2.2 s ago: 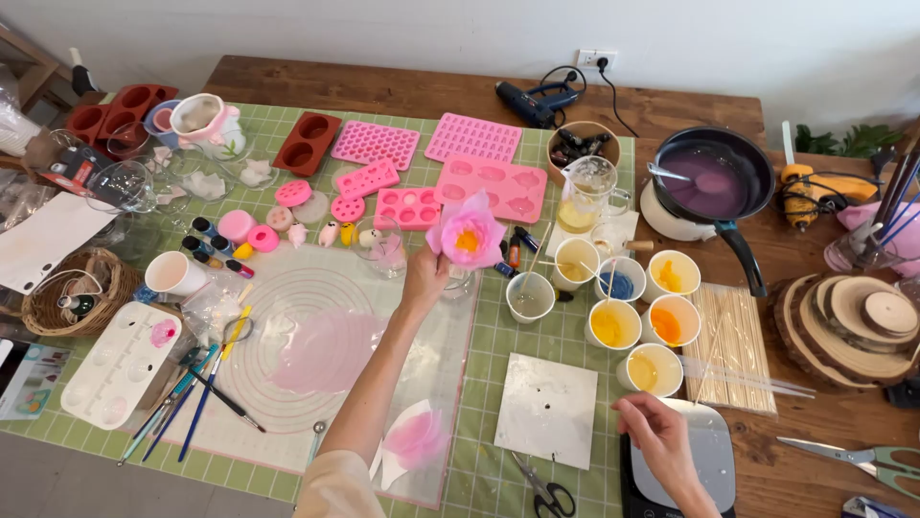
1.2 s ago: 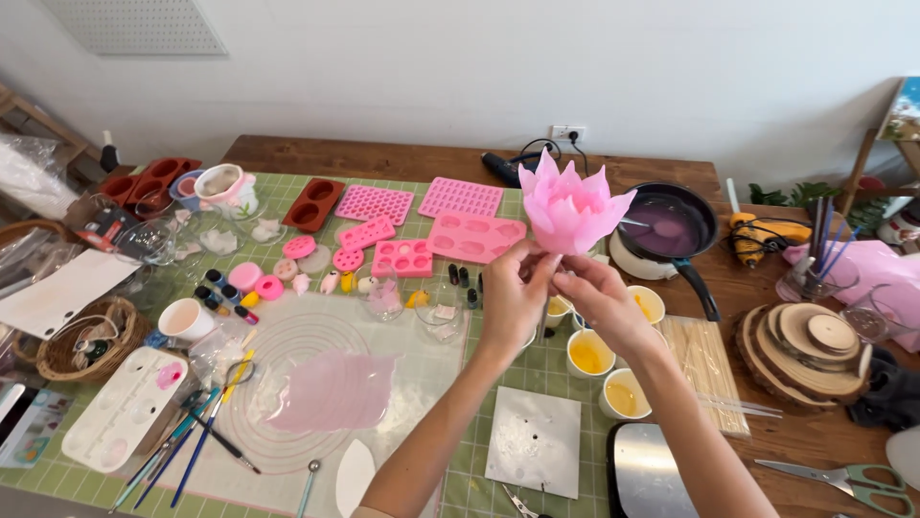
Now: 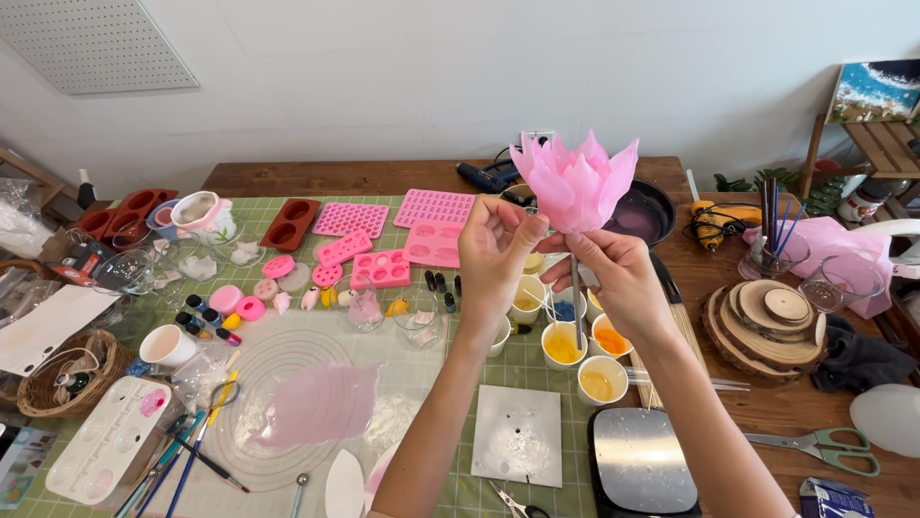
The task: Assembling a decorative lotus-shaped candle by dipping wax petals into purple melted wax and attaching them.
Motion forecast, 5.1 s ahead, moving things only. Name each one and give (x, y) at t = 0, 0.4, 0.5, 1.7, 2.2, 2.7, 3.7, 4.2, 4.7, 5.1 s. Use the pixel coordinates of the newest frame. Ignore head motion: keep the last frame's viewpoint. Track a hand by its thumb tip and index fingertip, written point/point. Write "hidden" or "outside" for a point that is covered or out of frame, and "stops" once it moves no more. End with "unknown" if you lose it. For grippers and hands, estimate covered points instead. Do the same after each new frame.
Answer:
pink wax lotus flower on a stem: (575, 187) (571, 194) (573, 193) (576, 275) (599, 263) (602, 264) (598, 276) (600, 310) (607, 309) (585, 280)
left hand: (541, 220)/(516, 222) (544, 215)/(519, 226) (544, 216)/(518, 226) (530, 281)/(549, 250) (524, 297)/(496, 255) (612, 339)/(570, 274) (576, 323)/(571, 295) (550, 315)/(564, 296) (560, 336)/(574, 323) (556, 331)/(565, 315)
right hand: (576, 235)/(549, 243) (569, 242)/(542, 250) (569, 244)/(544, 251) (575, 307)/(573, 298) (589, 300)/(583, 303) (594, 300)/(587, 299) (590, 306)/(588, 311) (581, 327)/(594, 289) (553, 358)/(561, 291) (541, 332)/(549, 304)

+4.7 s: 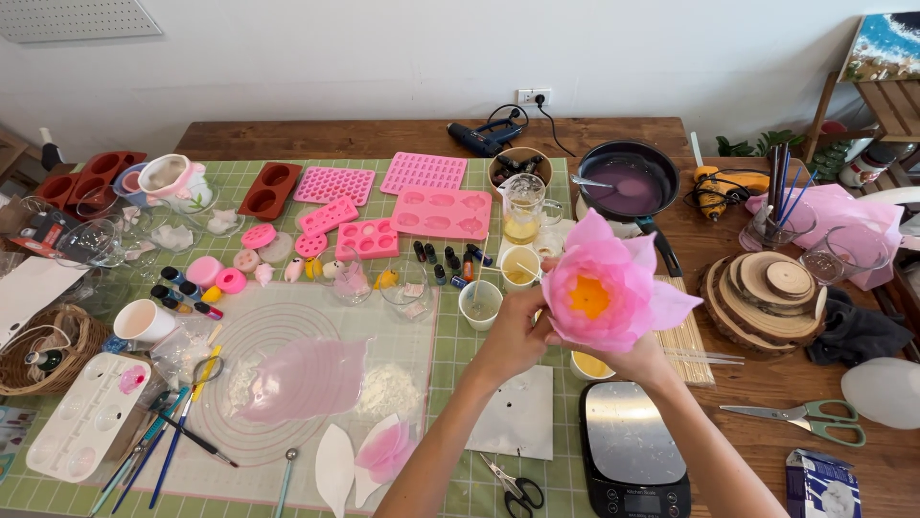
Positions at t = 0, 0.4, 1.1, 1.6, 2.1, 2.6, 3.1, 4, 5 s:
pink wax lotus flower on a stem: (604, 288) (581, 256) (575, 223) (576, 228) (600, 259) (598, 274) (524, 331) (543, 327) (615, 341)
pink wax petal: (382, 449) (382, 449) (382, 449) (382, 449) (382, 449) (382, 449) (382, 449) (382, 440) (564, 262)
left hand: (553, 315)/(568, 302) (549, 308)/(559, 292) (590, 276)/(486, 208) (587, 271)/(497, 199) (612, 329)/(523, 227) (479, 328)/(437, 278) (337, 420)/(334, 411) (369, 436)/(360, 433) (538, 243)/(532, 235)
right hand: (547, 340)/(556, 269) (534, 311)/(543, 281) (550, 265)/(579, 217) (546, 265)/(577, 219) (559, 304)/(568, 255) (559, 330)/(552, 270) (500, 385)/(488, 331) (513, 377)/(510, 333) (571, 391)/(569, 335)

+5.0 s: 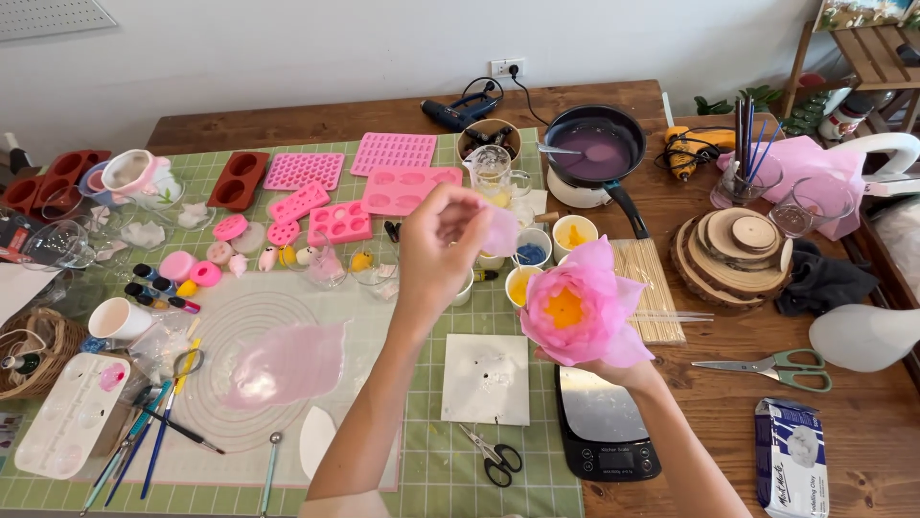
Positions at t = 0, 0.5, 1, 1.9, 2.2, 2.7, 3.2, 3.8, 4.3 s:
pink wax lotus flower on a stem: (578, 308) (622, 300) (682, 240) (676, 245) (672, 237) (671, 227) (656, 241) (642, 266) (645, 272)
pink wax petal: (497, 230) (556, 217) (547, 155) (584, 153) (590, 147) (596, 127) (640, 113) (625, 147) (639, 147)
left hand: (487, 214)/(481, 207) (536, 202)/(536, 194) (539, 147)/(534, 147) (581, 161)/(577, 160) (590, 147)/(586, 150) (597, 127)/(591, 128) (633, 116)/(627, 120) (624, 145)/(611, 142) (633, 148)/(624, 146)
right hand: (537, 360)/(533, 305) (576, 352)/(565, 280) (625, 277)/(638, 222) (625, 273)/(637, 231) (621, 263)/(640, 212) (619, 252)/(665, 181) (592, 261)/(645, 179) (583, 320)/(623, 258) (580, 356)/(617, 303)

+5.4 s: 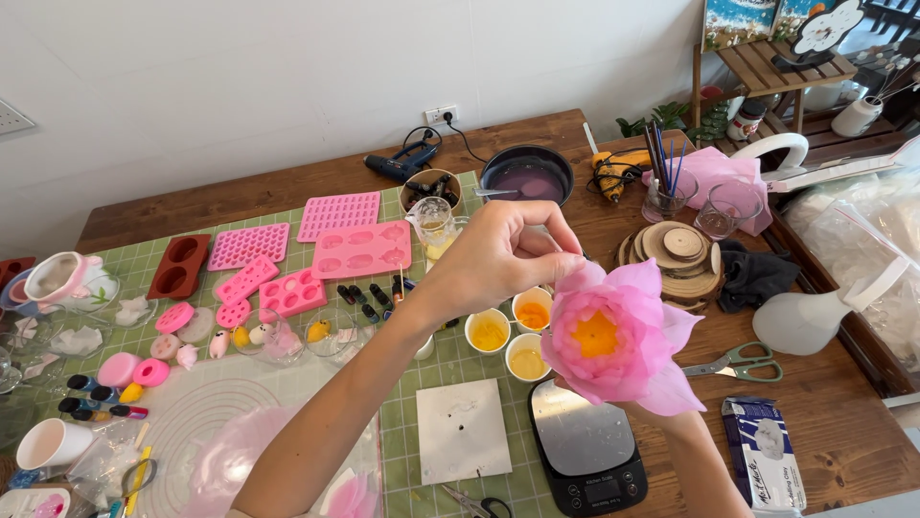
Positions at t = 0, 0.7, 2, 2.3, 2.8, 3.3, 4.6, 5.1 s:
pink wax lotus flower on a stem: (614, 335) (605, 325) (611, 313) (610, 312) (600, 305) (585, 308) (589, 318) (615, 303)
pink wax petal: (582, 278) (574, 271) (586, 254) (585, 253) (576, 248) (561, 254) (564, 262) (599, 250)
left hand: (573, 263)/(569, 261) (566, 255)/(562, 256) (528, 303)/(540, 264) (525, 305)/(536, 267) (518, 313)/(520, 268) (519, 313)/(523, 270) (531, 289)/(513, 234) (357, 330)/(341, 300)
right hand: (561, 464)/(582, 410) (552, 479)/(569, 432) (553, 357)/(563, 302) (556, 360)/(565, 309) (552, 350)/(566, 308) (540, 355)/(555, 304) (539, 370)/(541, 311) (562, 327)/(560, 291)

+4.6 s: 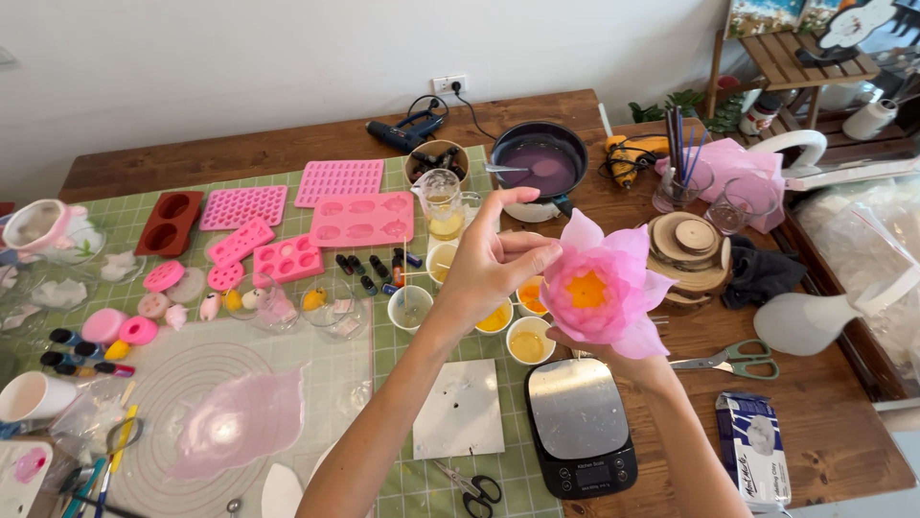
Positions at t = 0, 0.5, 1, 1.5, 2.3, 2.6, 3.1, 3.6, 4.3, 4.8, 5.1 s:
pink wax lotus flower on a stem: (601, 289) (629, 275) (548, 271) (561, 277) (502, 321) (528, 308) (660, 277) (694, 311) (656, 297) (638, 294) (620, 294)
pink wax petal: (581, 232) (618, 221) (527, 217) (540, 225) (476, 278) (508, 257) (657, 226) (696, 260) (662, 243) (661, 237) (645, 238)
pink wax petal: (341, 465) (341, 465) (341, 465) (343, 475) (317, 436) (382, 304) (521, 159) (530, 165) (544, 174) (586, 166) (569, 213)
left hand: (552, 251)/(536, 196) (368, 286)/(352, 255) (348, 463)/(340, 449) (348, 472)/(341, 451) (330, 429)/(324, 424) (388, 305)/(385, 269) (512, 158)/(509, 158) (522, 183)/(521, 179) (543, 187)/(537, 187) (577, 165)/(574, 166) (570, 201)/(564, 201)
right hand: (547, 337)/(553, 280) (574, 296)/(573, 262) (506, 311)/(498, 276) (518, 299)/(515, 280) (481, 377)/(459, 339) (501, 363)/(492, 294) (577, 360)/(590, 296) (626, 354)/(636, 299) (603, 331)/(624, 274) (584, 314)/(604, 255) (566, 331)/(591, 262)

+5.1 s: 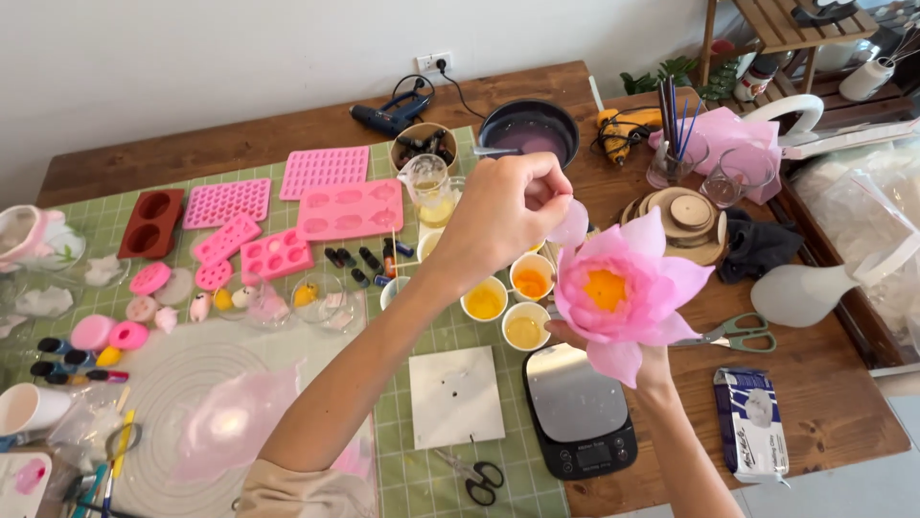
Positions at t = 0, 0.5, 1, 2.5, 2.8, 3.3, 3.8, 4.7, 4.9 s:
pink wax lotus flower on a stem: (621, 291) (614, 303) (614, 302) (613, 297) (613, 302) (606, 303) (603, 305) (588, 309) (582, 314)
pink wax petal: (645, 232) (638, 247) (640, 244) (638, 239) (639, 243) (630, 245) (626, 248) (612, 252) (605, 257)
pink wax petal: (568, 223) (567, 253) (575, 252) (575, 237) (576, 239) (568, 243) (564, 244) (549, 250) (542, 258)
left hand: (567, 201)/(561, 200) (567, 232)/(560, 224) (578, 235)/(571, 227) (496, 246)/(535, 234) (490, 253)/(531, 242) (479, 264)/(520, 247) (486, 278)/(520, 266) (484, 296)/(510, 257) (482, 249)/(523, 229)
right hand: (568, 332)/(589, 258) (554, 345)/(582, 278) (550, 344)/(579, 274) (543, 341)/(568, 282) (543, 341)/(568, 285) (545, 346)/(566, 287) (537, 344)/(563, 288) (536, 352)/(559, 292) (532, 359)/(560, 292)

